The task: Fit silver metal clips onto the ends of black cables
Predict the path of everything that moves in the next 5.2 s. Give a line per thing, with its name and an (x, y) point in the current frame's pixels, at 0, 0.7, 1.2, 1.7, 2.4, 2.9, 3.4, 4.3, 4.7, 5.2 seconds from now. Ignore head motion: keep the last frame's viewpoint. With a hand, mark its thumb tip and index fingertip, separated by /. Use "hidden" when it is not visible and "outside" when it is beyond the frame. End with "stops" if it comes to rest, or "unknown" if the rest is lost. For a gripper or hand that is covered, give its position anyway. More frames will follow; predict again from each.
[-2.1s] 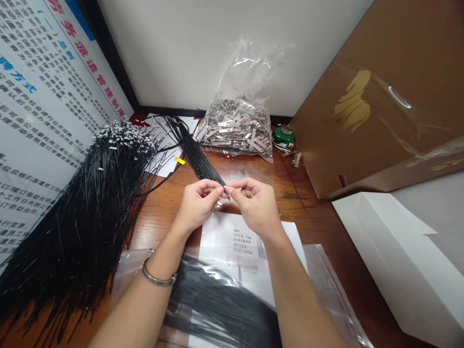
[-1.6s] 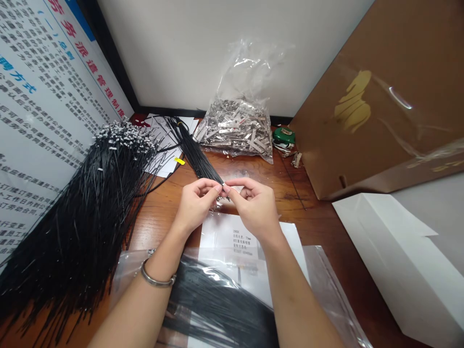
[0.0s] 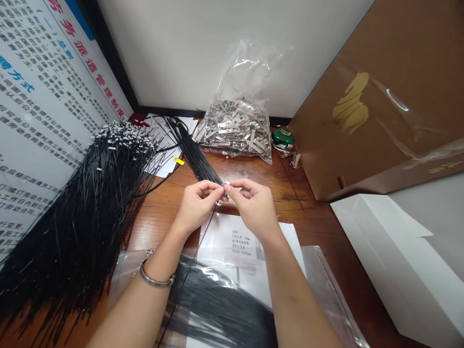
thin black cable: (199, 246) (200, 253) (202, 253) (212, 216) (151, 192) (152, 199) (154, 207) stops
thin black cable: hidden hidden hidden hidden hidden hidden hidden (208, 175) (216, 192) (242, 201)
left hand: (227, 189)/(225, 193) (235, 198)/(231, 200) (235, 200)/(232, 202) (231, 193)/(230, 192) (133, 166)/(134, 157) (167, 182)/(181, 177) (189, 209)/(191, 222) (221, 181)/(220, 190) (235, 206)/(230, 216) (233, 198)/(236, 202)
right hand: (224, 186)/(224, 188) (233, 180)/(234, 184) (235, 178)/(233, 184) (240, 175)/(239, 184) (232, 193)/(228, 194) (230, 195)/(225, 194) (230, 194)/(225, 196) (223, 190)/(223, 195) (225, 181)/(218, 179) (261, 178)/(241, 167)

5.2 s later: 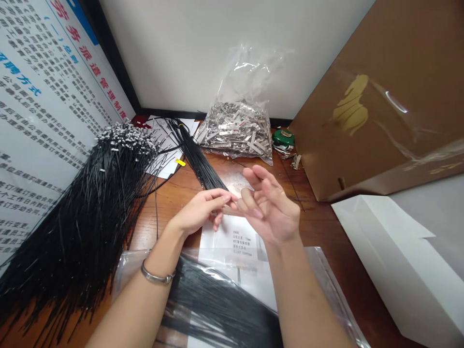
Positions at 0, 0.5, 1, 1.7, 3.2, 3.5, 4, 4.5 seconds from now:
thin black cable: (243, 201) (275, 249) (213, 249) (190, 265) (193, 261) stops
left hand: (234, 199)/(237, 202) (232, 194)/(235, 205) (226, 181)/(217, 192) (217, 180)/(219, 181) (229, 186)/(229, 190) (231, 187)/(229, 190) (230, 189)/(226, 188) (228, 186)/(226, 187)
right hand: (261, 178)/(242, 168) (249, 168)/(235, 179) (220, 185)/(219, 194) (253, 193)/(248, 189) (230, 184)/(229, 183) (227, 186)/(227, 185) (226, 187)/(227, 189) (231, 185)/(233, 185)

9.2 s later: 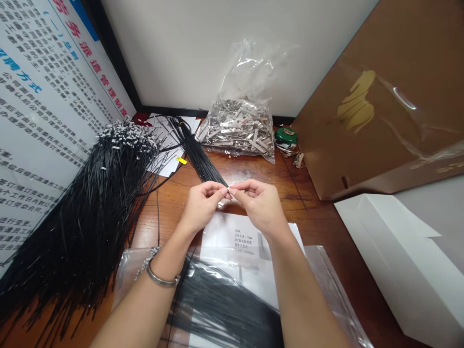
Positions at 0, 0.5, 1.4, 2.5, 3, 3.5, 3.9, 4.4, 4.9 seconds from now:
thin black cable: (189, 263) (188, 263) (198, 259) (190, 255) (196, 250) (204, 229) (221, 250) (145, 209) (142, 211)
left hand: (232, 190)/(228, 193) (231, 190)/(229, 194) (230, 191)/(231, 197) (231, 193)/(232, 197) (235, 195)/(235, 198) (235, 194)/(239, 188) (244, 222)/(258, 209) (139, 165)/(158, 159) (146, 169)/(160, 175)
right hand: (228, 191)/(230, 191) (230, 190)/(231, 191) (232, 188)/(233, 188) (234, 190)/(234, 193) (238, 182)/(238, 185) (259, 170)/(260, 177) (278, 165)/(275, 173) (265, 169)/(262, 175) (269, 199)/(267, 199)

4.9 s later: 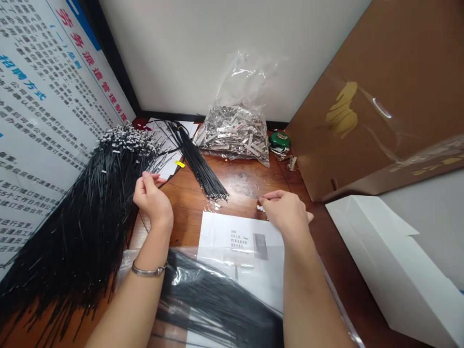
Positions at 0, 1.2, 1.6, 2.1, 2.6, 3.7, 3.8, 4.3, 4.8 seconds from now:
left hand: (146, 172)/(159, 178) (205, 193)/(210, 192) (212, 193)/(212, 195) (216, 197)/(217, 194) (217, 195)/(221, 193) (217, 194)/(219, 188) (218, 195)/(220, 189) (214, 188)/(215, 178) (220, 193)/(227, 188)
right hand: (264, 201)/(262, 201) (230, 197)/(225, 200) (230, 196)/(225, 199) (229, 195)/(225, 198) (225, 191)/(224, 195) (228, 188)/(225, 191) (227, 189)/(224, 192) (224, 192)/(221, 195) (226, 195)/(216, 181)

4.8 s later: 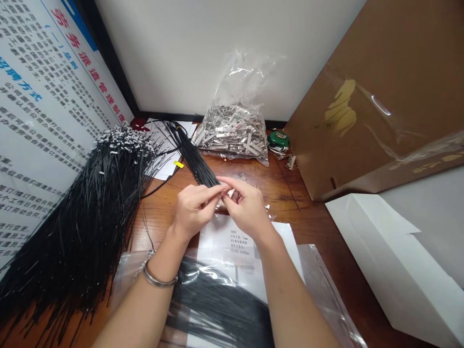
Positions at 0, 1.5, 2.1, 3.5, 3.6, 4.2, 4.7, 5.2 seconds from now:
thin black cable: (207, 176) (209, 227) (215, 234) (211, 245) (208, 245) (199, 262) (195, 258) (195, 257)
left hand: (220, 193)/(226, 188) (223, 213)/(219, 210) (243, 221)/(220, 229) (218, 185)/(221, 185) (219, 187)/(222, 186) (223, 192)/(224, 197) (222, 188)/(221, 192) (222, 189)/(220, 193)
right hand: (225, 195)/(216, 181) (246, 179)/(242, 178) (263, 170)/(264, 172) (216, 189)/(219, 190) (214, 193)/(214, 193) (223, 183)/(221, 180) (224, 184)/(223, 184) (222, 185)/(222, 187)

